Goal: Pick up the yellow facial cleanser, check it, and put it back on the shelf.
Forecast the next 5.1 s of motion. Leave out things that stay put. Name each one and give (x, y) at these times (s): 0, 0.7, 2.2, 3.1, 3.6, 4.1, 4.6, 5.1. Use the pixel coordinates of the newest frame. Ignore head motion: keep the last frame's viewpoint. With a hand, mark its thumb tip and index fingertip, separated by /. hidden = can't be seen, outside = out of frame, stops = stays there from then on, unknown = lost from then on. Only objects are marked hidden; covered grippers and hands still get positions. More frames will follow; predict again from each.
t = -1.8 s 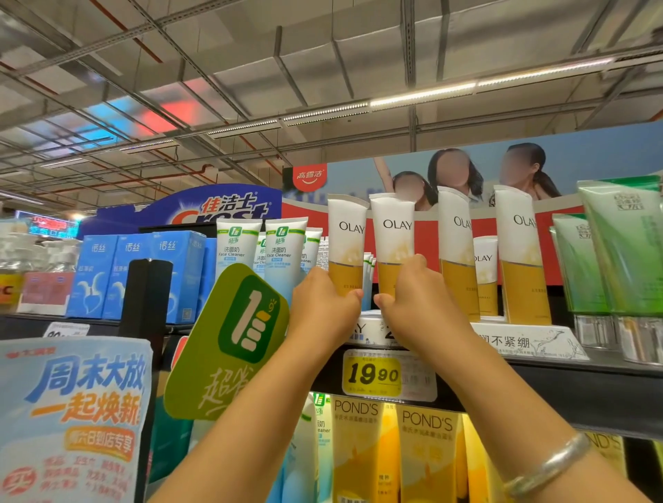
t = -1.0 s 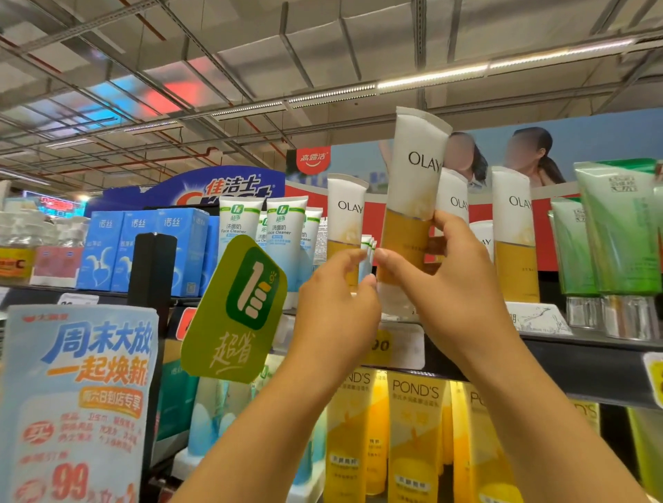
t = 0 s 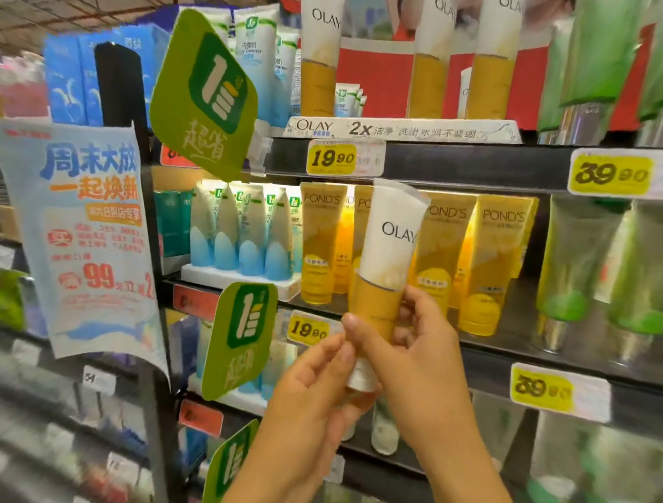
white and yellow Olay cleanser tube: (381, 285) (416, 414) (408, 434) (414, 427) (420, 440) (428, 451) (438, 437) (451, 441)
left hand: (355, 349)/(373, 329) (376, 477)/(408, 490) outside/(389, 491) (368, 492)/(402, 502) outside/(414, 498) outside outside/(406, 478) outside/(396, 451)
right hand: (338, 318)/(369, 285) (424, 391)/(413, 374) (400, 426)/(392, 406) (424, 424)/(406, 397) (433, 433)/(414, 408) (439, 432)/(411, 408) (455, 437)/(433, 409) (475, 443)/(450, 401)

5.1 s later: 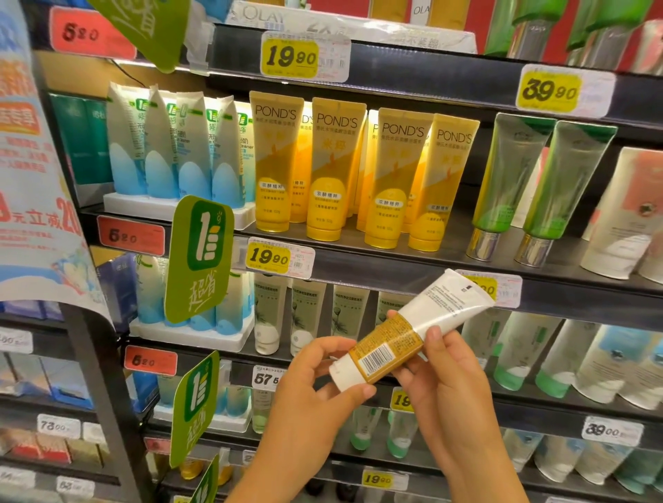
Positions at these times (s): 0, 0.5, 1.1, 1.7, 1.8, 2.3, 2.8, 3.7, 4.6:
white and yellow Olay cleanser tube: (408, 332) (392, 327) (377, 337) (362, 286) (365, 273) (403, 174) (414, 19) outside outside
white and yellow Olay cleanser tube: (388, 9) (388, 9) (388, 9) (388, 9) (388, 9) (388, 9) (388, 9) (388, 9) outside
left hand: (372, 391)/(362, 347) (363, 393)/(364, 369) (339, 423)/(379, 403) (341, 369)/(355, 342) (346, 355)/(352, 323) (405, 238)/(395, 208) (435, 71)/(420, 37) outside outside
right hand: (429, 328)/(406, 302) (415, 320)/(390, 295) (390, 312)/(374, 308) (364, 269)/(351, 259) (369, 261)/(358, 241) (424, 137)/(407, 103) outside outside outside

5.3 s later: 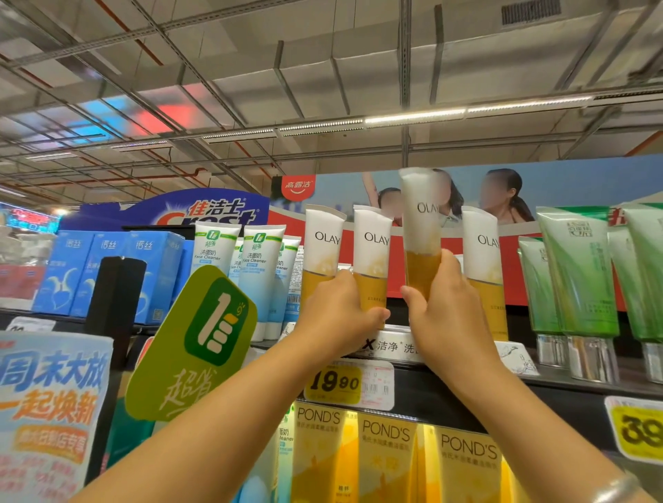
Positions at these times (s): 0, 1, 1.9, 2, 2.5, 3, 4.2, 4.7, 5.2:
white and yellow Olay cleanser tube: (422, 244) outside outside outside outside outside outside outside outside
left hand: (389, 301)/(361, 284) outside outside outside outside outside outside outside outside
right hand: (402, 280)/(425, 251) outside outside outside outside outside outside outside outside

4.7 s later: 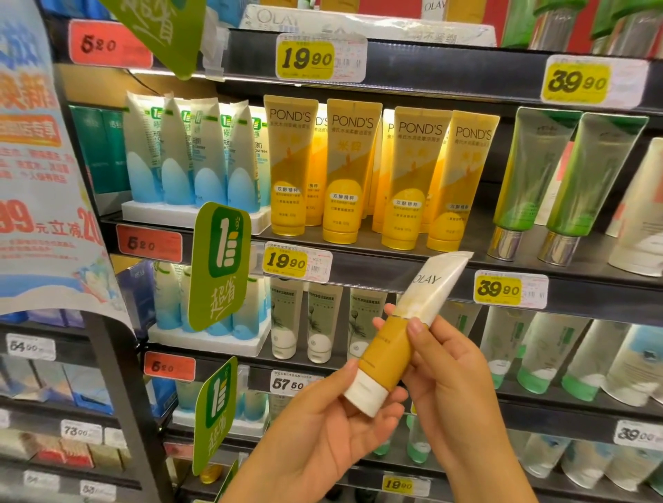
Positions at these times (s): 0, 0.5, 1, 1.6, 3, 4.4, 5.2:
white and yellow Olay cleanser tube: (402, 330) (401, 332) (406, 348) (405, 330) (431, 198) outside outside
left hand: (363, 371)/(403, 382) (379, 396)/(369, 347) (374, 395)/(370, 353) (387, 399)/(380, 371) (414, 278)/(409, 237) outside outside/(404, 6)
right hand: (410, 322)/(393, 298) (413, 329)/(397, 304) (414, 332)/(404, 319) (420, 326)/(400, 312) (442, 204)/(427, 169) outside outside/(454, 14)

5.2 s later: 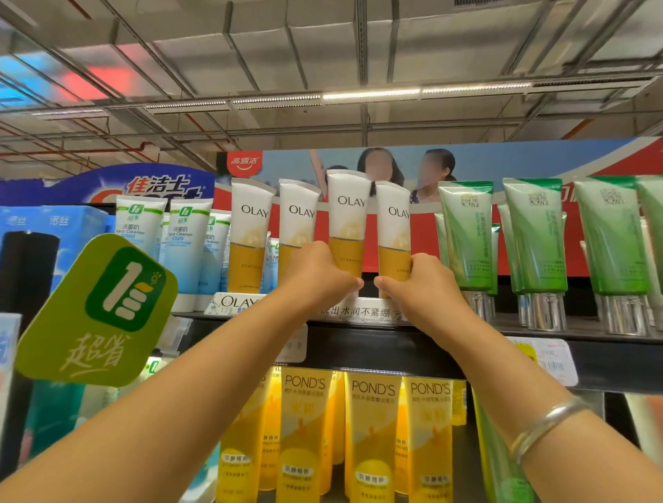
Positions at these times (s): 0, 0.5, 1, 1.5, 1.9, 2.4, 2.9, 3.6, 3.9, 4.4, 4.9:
white and yellow Olay cleanser tube: (347, 236) (347, 241) (352, 255) stops
white and yellow Olay cleanser tube: (394, 244) (394, 244) (395, 224) (398, 233) (380, 432) outside outside outside outside hidden hidden
left hand: (362, 275)/(348, 276) (364, 263)/(344, 255) (361, 272)/(334, 254) (356, 298)/(358, 281) outside/(365, 472) outside outside unknown
right hand: (372, 273)/(391, 281) (373, 274)/(396, 273) (375, 247)/(398, 240) (370, 262)/(380, 246) (351, 470)/(365, 415) outside outside outside outside outside unknown

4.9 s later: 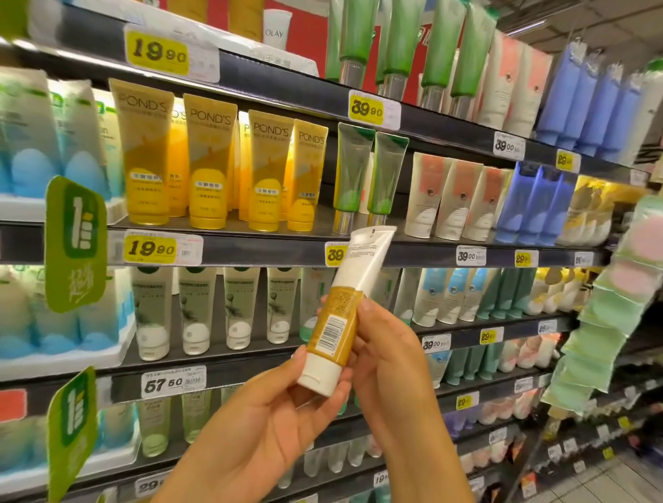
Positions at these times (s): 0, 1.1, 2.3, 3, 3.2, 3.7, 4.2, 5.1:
white and yellow Olay cleanser tube: (344, 309) (311, 337) (289, 339) (263, 339) (269, 341) (293, 288) (344, 174) outside
left hand: (320, 380)/(348, 359) (280, 391)/(306, 383) (269, 400)/(258, 359) (244, 375)/(266, 380) (242, 384)/(276, 380) (279, 339)/(291, 338) (332, 226)/(338, 217) (338, 4)/outside
right hand: (357, 304)/(324, 300) (309, 321)/(294, 320) (292, 325)/(281, 315) (283, 312)/(269, 309) (291, 315)/(276, 315) (312, 269)/(300, 266) (353, 164)/(338, 151) (374, 21)/outside

